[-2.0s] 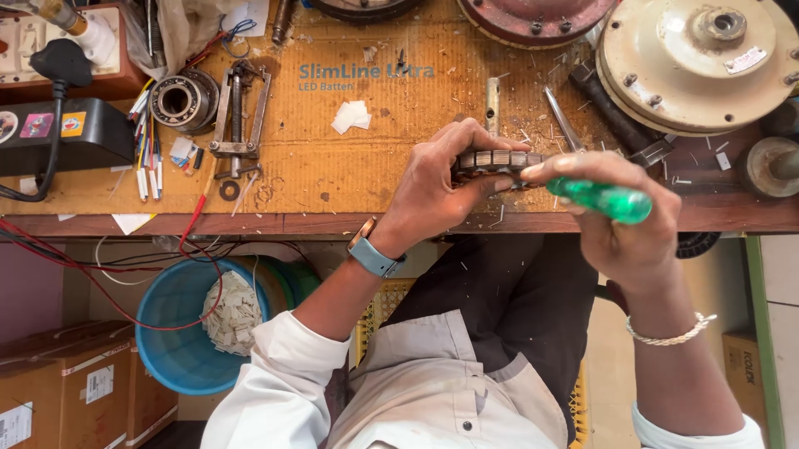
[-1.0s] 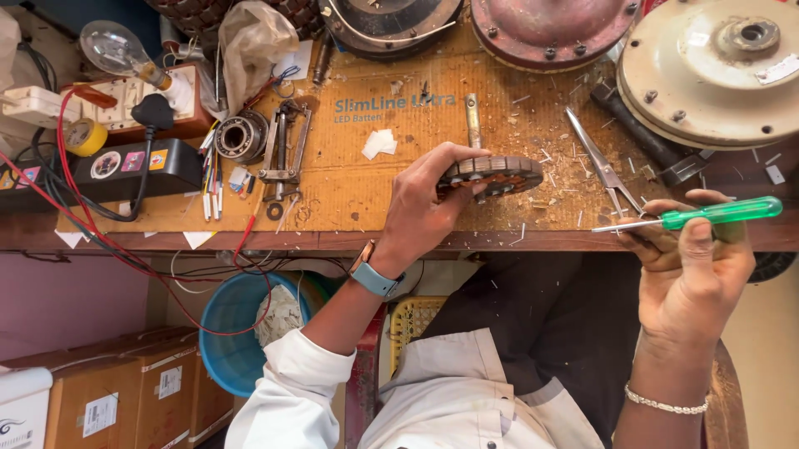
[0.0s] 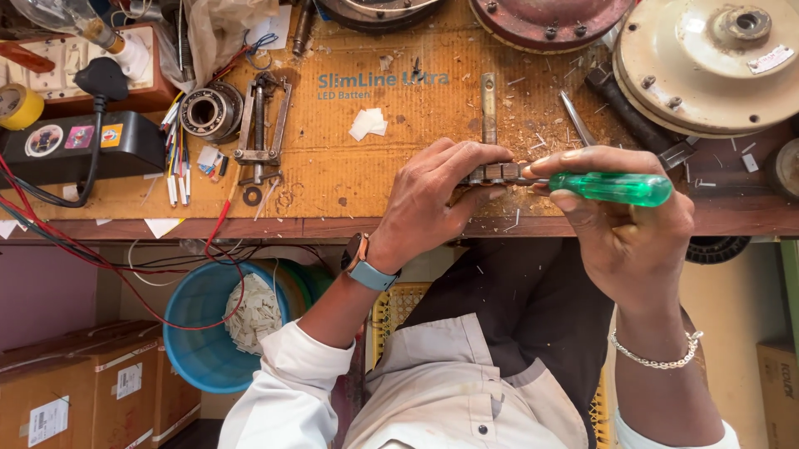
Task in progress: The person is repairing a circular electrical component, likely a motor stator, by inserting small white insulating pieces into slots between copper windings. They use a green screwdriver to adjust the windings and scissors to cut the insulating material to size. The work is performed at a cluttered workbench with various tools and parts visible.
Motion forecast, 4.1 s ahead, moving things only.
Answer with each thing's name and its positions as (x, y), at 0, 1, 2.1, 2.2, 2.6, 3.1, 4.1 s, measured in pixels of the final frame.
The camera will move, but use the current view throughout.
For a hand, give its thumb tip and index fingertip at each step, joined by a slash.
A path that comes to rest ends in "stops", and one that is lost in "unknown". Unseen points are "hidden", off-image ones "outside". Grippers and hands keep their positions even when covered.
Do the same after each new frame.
round motor stator with copper windings and shaft: (496, 175) (486, 161) (496, 181) (493, 174) (484, 175) (484, 172) (498, 176)
green-handled screwdriver: (584, 186) (627, 207) (647, 183) (636, 198) (564, 182) (573, 217) (600, 212)
left hand: (492, 194)/(504, 152) (481, 176)/(478, 135) (480, 199)/(488, 158) (474, 195)/(486, 151) (477, 195)/(489, 151) (481, 189)/(486, 152) (484, 196)/(492, 158)
right hand: (560, 188)/(577, 156) (601, 210)/(623, 176) (615, 180)/(635, 149) (594, 194)/(617, 160) (532, 179)/(547, 151) (537, 206)/(555, 182) (567, 203)/(590, 181)

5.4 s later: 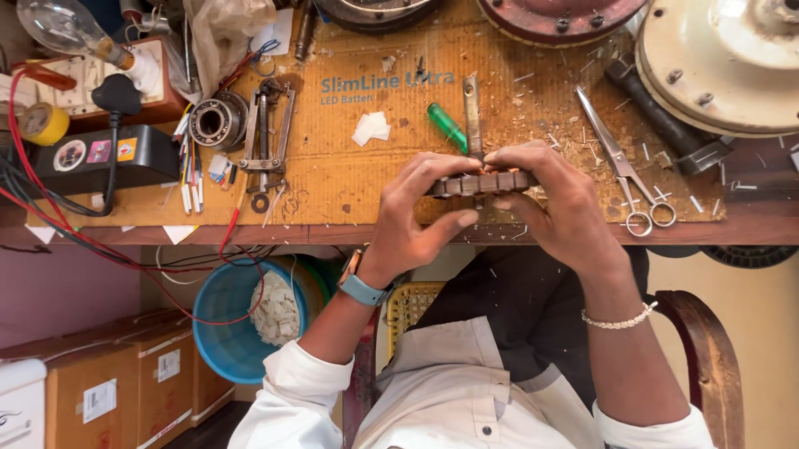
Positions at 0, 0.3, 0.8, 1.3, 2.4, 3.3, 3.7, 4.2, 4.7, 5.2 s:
round motor stator with copper windings and shaft: (482, 185) (469, 198) (477, 188) (492, 175) (491, 168) (487, 187) (504, 164) (510, 150) (507, 139) (507, 139)
steel scissors: (622, 166) (622, 166) (622, 166) (622, 166) (622, 166) (622, 166) (622, 166) (622, 166) (642, 173) (687, 206)
left hand: (473, 213)/(467, 167) (471, 213)/(466, 181) (468, 205)/(468, 171) (494, 195)/(491, 159) (469, 214)/(522, 199) (464, 208)/(493, 164) (498, 183)/(496, 144) (511, 152)/(504, 111) (406, 123)/(401, 98) (386, 185)/(369, 146)
right hand: (490, 200)/(495, 152) (489, 207)/(477, 156) (496, 203)/(482, 142) (503, 202)/(536, 172) (510, 180)/(537, 159) (506, 187)/(536, 179) (521, 181)/(575, 157) (710, 232)/(709, 226) (676, 236)/(691, 224) (701, 272)/(695, 283)

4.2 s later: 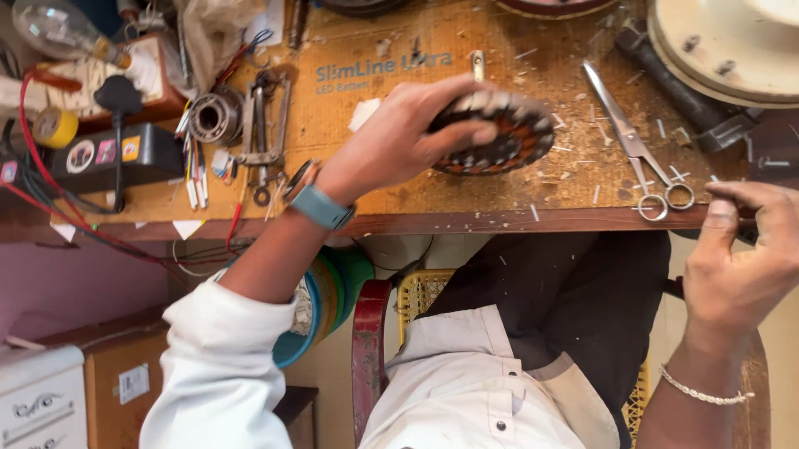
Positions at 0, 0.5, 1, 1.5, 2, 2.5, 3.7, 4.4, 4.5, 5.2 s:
steel scissors: (633, 143) (641, 153) (705, 184) (700, 297) (545, 304) (515, 316) (515, 320) (519, 314) (522, 312) (528, 301)
small white insulating piece: hidden hidden (359, 135) (384, 219) (484, 246) (505, 255) (497, 259) (496, 259) (498, 259) (502, 257)
left hand: (488, 136)/(483, 92) (378, 110)/(376, 84) (371, 174)/(352, 136) (381, 247)/(382, 220) (476, 250)/(478, 233) (499, 250)/(502, 244) (492, 252)/(496, 249) (490, 253)/(494, 252) (490, 253)/(496, 251) (494, 254)/(497, 245)
right hand: (718, 214)/(716, 207) (685, 218)/(703, 204) (725, 254)/(717, 266) (670, 293)/(678, 283) (514, 365)/(509, 317) (506, 381)/(496, 335) (506, 389)/(494, 342) (510, 375)/(506, 348) (511, 373)/(507, 348) (501, 366)/(499, 321)

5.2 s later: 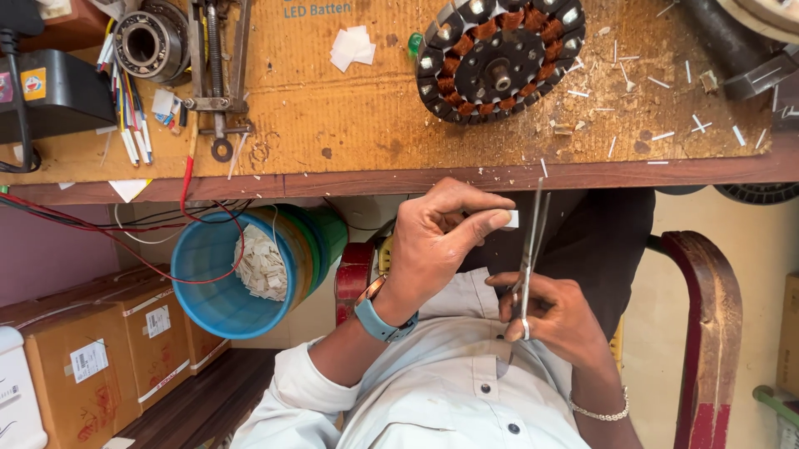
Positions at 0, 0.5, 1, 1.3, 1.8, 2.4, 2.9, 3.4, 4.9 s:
steel scissors: (528, 264) (515, 278) (515, 270) (623, 241) (714, 102) (693, 74) stops
small white insulating piece: (511, 220) (510, 221) (506, 214) (504, 214) (541, 271) (535, 227) (553, 245) (543, 260) (563, 232)
left hand: (502, 216)/(505, 206) (505, 219)/(503, 211) (498, 211)/(501, 205) (489, 213)/(490, 213) (529, 273)/(537, 262) (531, 229)/(531, 226) (535, 256)/(559, 250) (531, 254)/(531, 245) (565, 245)/(567, 232)
right hand: (498, 332)/(493, 285) (495, 356)/(485, 306) (496, 335)/(497, 315) (571, 295)/(576, 255) (738, 161)/(747, 123) (539, 235)/(544, 212) (549, 248)/(560, 238) (545, 272)/(557, 262) (558, 224)/(568, 208)

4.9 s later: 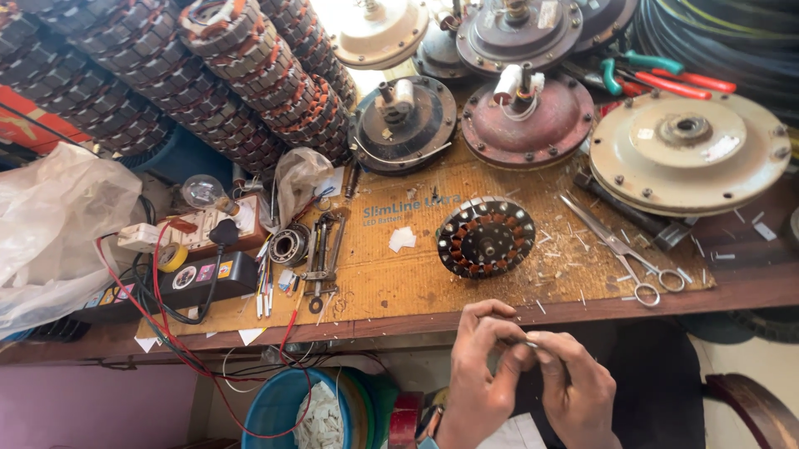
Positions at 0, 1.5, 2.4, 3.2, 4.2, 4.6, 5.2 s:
round motor stator with copper windings and shaft: (486, 237) (486, 237) (486, 237) (486, 237) (486, 237) (500, 258) (501, 276)
small white insulating piece: (529, 343) (486, 368) (476, 365) (497, 392) (547, 392) (594, 370) (524, 316)
left hand: (524, 346)/(520, 335) (481, 367)/(478, 369) (472, 357)/(471, 355) (496, 407)/(492, 375) (496, 260)/(476, 218) (496, 263)/(501, 226) (495, 283)/(499, 254)
right hand: (535, 344)/(538, 332) (496, 384)/(500, 368) (482, 364)/(484, 356) (508, 393)/(506, 388) (558, 390)/(546, 375) (598, 366)/(597, 363) (529, 306)/(536, 304)

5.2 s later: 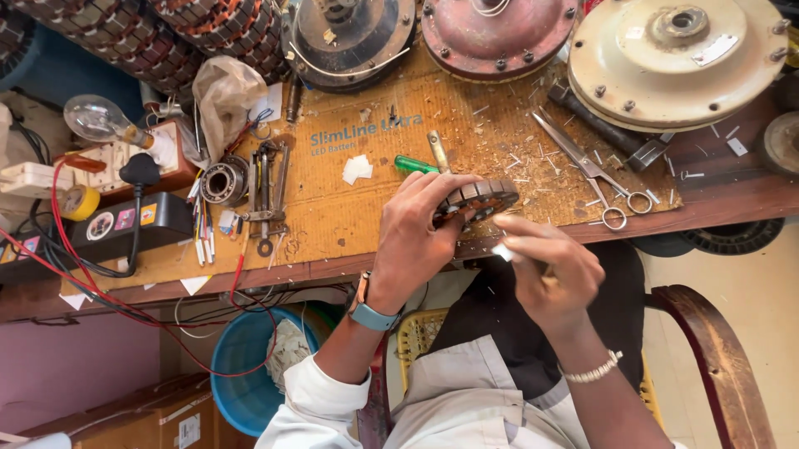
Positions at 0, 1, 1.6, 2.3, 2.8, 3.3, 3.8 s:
round motor stator with copper windings and shaft: (472, 202) (477, 208) (479, 183) (364, 199) (448, 221) (488, 230) (483, 226)
small white insulating piece: (502, 252) (477, 238) hidden hidden (561, 232) (539, 256) (489, 237)
left hand: (467, 214)/(472, 179) (463, 221)/(467, 190) (468, 194)/(453, 165) (357, 205)/(334, 185) (432, 234)/(431, 203) (467, 244)/(480, 209) (466, 242)/(474, 206)
right hand: (508, 240)/(516, 238) (485, 222)/(492, 226) (548, 264)/(559, 259) (450, 271)/(417, 251) (564, 229)/(563, 228) (545, 251)/(558, 250) (507, 231)/(498, 229)

